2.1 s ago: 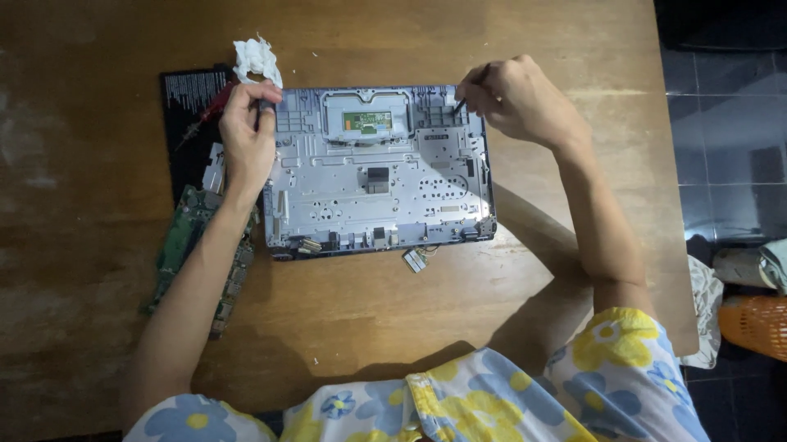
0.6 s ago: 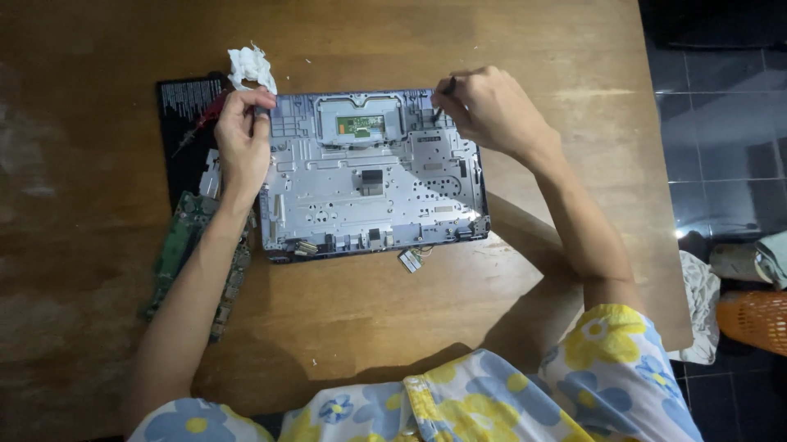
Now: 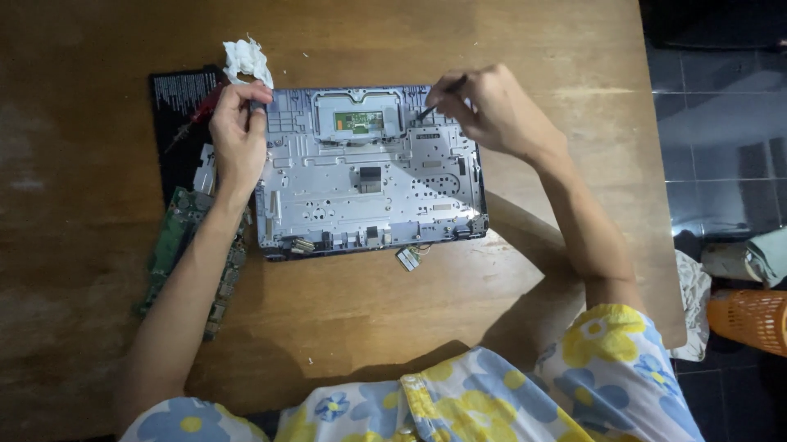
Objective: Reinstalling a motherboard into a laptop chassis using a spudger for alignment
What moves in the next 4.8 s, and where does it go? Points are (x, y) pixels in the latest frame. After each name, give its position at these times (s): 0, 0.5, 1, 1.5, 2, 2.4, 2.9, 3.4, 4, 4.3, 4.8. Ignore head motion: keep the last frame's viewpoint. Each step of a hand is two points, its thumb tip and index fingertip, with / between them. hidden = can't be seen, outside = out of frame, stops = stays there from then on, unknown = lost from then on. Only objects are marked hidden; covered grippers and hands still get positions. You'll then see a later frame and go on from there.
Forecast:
thin black spudger brush: (440, 99) (492, 97) (496, 107) (493, 110) (482, 114) (456, 123) (450, 118) (432, 128) (399, 139) (361, 151) (321, 124)
right hand: (438, 97)/(428, 104) (485, 95)/(478, 101) (484, 104)/(488, 114) (486, 109)/(478, 126) (471, 110)/(469, 132) (452, 121)/(443, 132) (438, 118)/(436, 128) (427, 124)/(419, 133) (390, 146)/(382, 148) (361, 156)/(344, 162) (316, 131)/(310, 136)

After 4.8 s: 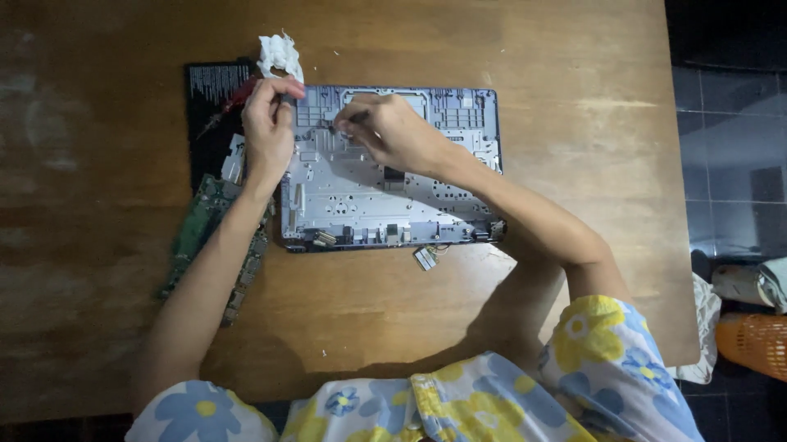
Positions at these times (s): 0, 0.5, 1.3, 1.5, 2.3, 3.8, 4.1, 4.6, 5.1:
thin black spudger brush: (350, 120) (330, 116) (299, 135) (302, 148) (307, 154) (314, 184) (326, 159) (361, 141) (390, 139)
left hand: (283, 111)/(300, 97) (280, 106)/(298, 94) (227, 91)/(250, 68) (228, 93)/(253, 68) (228, 90)/(258, 72) (239, 86)/(263, 72) (240, 86)/(265, 73) stops
right hand: (345, 127)/(339, 131) (324, 119)/(318, 122) (291, 139)/(296, 154) (289, 154)/(301, 170) (287, 168)/(293, 179) (304, 194)/(313, 211) (312, 169)/(338, 194) (347, 141)/(348, 147) (374, 146)/(377, 154)

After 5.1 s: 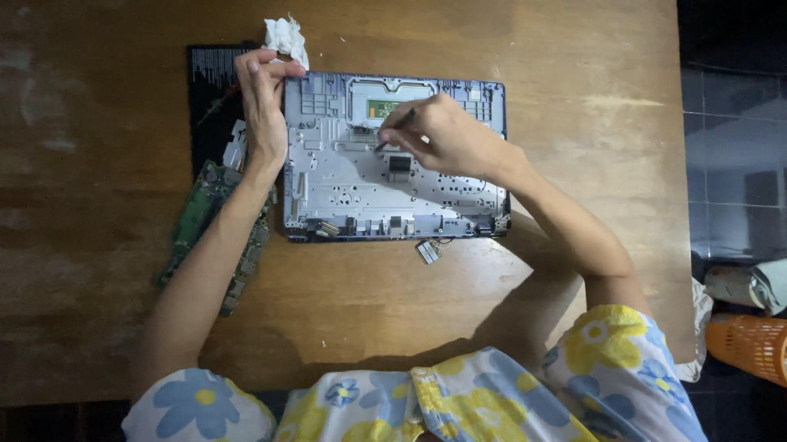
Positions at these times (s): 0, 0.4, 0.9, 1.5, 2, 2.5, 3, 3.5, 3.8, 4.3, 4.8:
thin black spudger brush: (397, 129) (402, 131) (447, 139) (481, 146) (470, 159) (510, 161) (504, 172) (475, 183) (457, 186) (464, 184) (436, 210)
right hand: (381, 136)/(383, 144) (389, 135)/(404, 152) (433, 141)/(438, 151) (468, 148)/(463, 154) (451, 168)/(451, 173) (497, 165)/(507, 181) (486, 188)/(508, 203) (458, 192)/(454, 198) (446, 195)/(444, 196) (446, 198)/(442, 199) (423, 224)/(419, 226)

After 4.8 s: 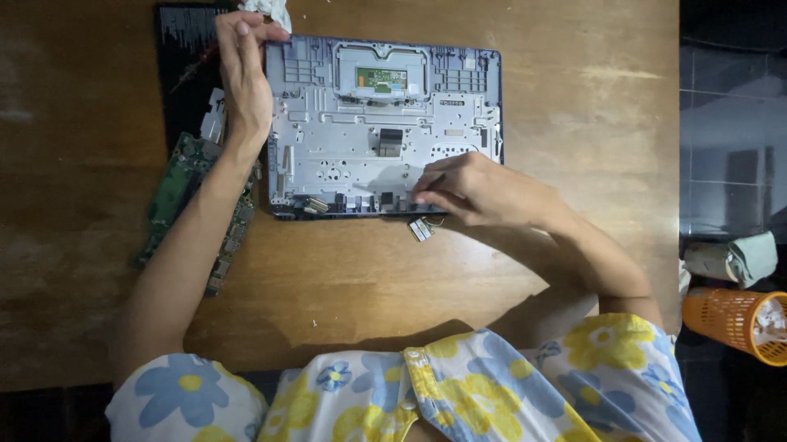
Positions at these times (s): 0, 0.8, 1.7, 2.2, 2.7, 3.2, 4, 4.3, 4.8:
thin black spudger brush: (430, 187) (366, 125) (244, 118) (190, 115) stops
green laptop motherboard: (197, 210) (197, 210) (196, 218) (199, 221) (334, 172) (383, 159) (384, 151) (429, 166) (411, 148)
left hand: (238, 31)/(257, 22) (180, 13)/outside (261, 215)/(186, 154) (247, 232)/(175, 170) (372, 233)/(370, 129) (352, 199)/(363, 105) (375, 175)/(355, 85) (399, 158)/(407, 149) (377, 205)/(375, 199)
right hand: (416, 202)/(412, 204) (363, 142)/(355, 142) (205, 113)/(207, 100) (274, 136)/(256, 117) (397, 169)/(379, 165) (451, 163)/(447, 159) (467, 155)/(472, 142) (474, 81)/(473, 77) (439, 120)/(425, 104)

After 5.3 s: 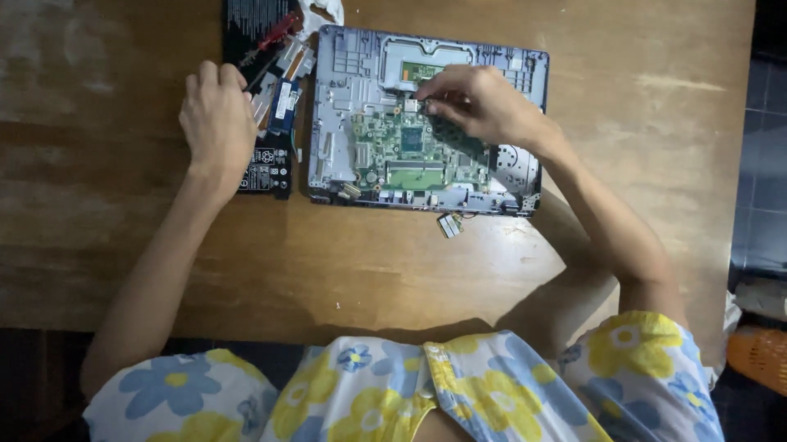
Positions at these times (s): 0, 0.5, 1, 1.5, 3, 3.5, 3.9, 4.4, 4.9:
thin black spudger brush: (256, 80) (338, 103) (452, 135) (438, 149) (459, 158) (425, 156) (426, 144) (431, 152) (438, 167)
left hand: (247, 100)/(237, 84) (323, 134)/(328, 129) (393, 154)/(394, 137) (383, 194)/(380, 119) stops
right hand: (430, 110)/(418, 101) (416, 129)/(406, 128) (442, 130)/(442, 126) (416, 159)/(414, 156) (442, 178)/(451, 185) (421, 169)/(427, 177) (428, 160)/(438, 173) (407, 159)/(422, 174) (420, 177)/(431, 190)

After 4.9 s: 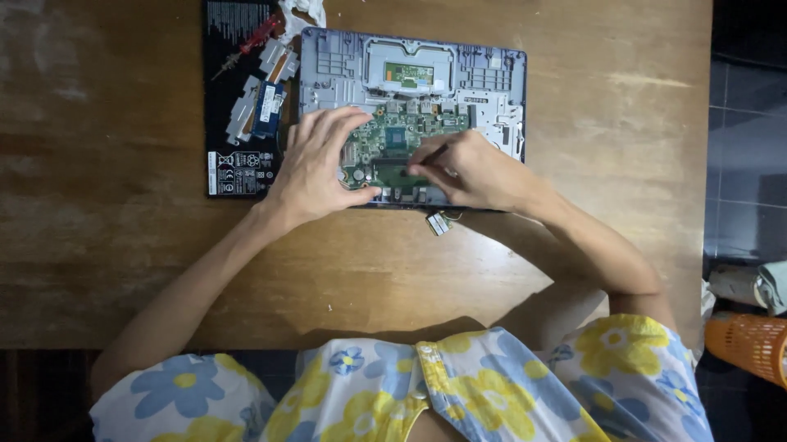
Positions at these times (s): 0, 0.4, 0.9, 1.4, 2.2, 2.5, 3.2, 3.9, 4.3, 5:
thin black spudger brush: (428, 160) (443, 149) (421, 154) (407, 162) (440, 157) (444, 156) (464, 170) (454, 167) (460, 159) (456, 182)
right hand: (410, 172)/(421, 184) (430, 165)/(442, 178) (398, 175)/(409, 188) (385, 177)/(392, 188) (417, 167)/(415, 172) (424, 164)/(422, 169) (436, 170)/(430, 173) (422, 176)/(412, 184) (434, 163)/(421, 168) (429, 193)/(428, 199)

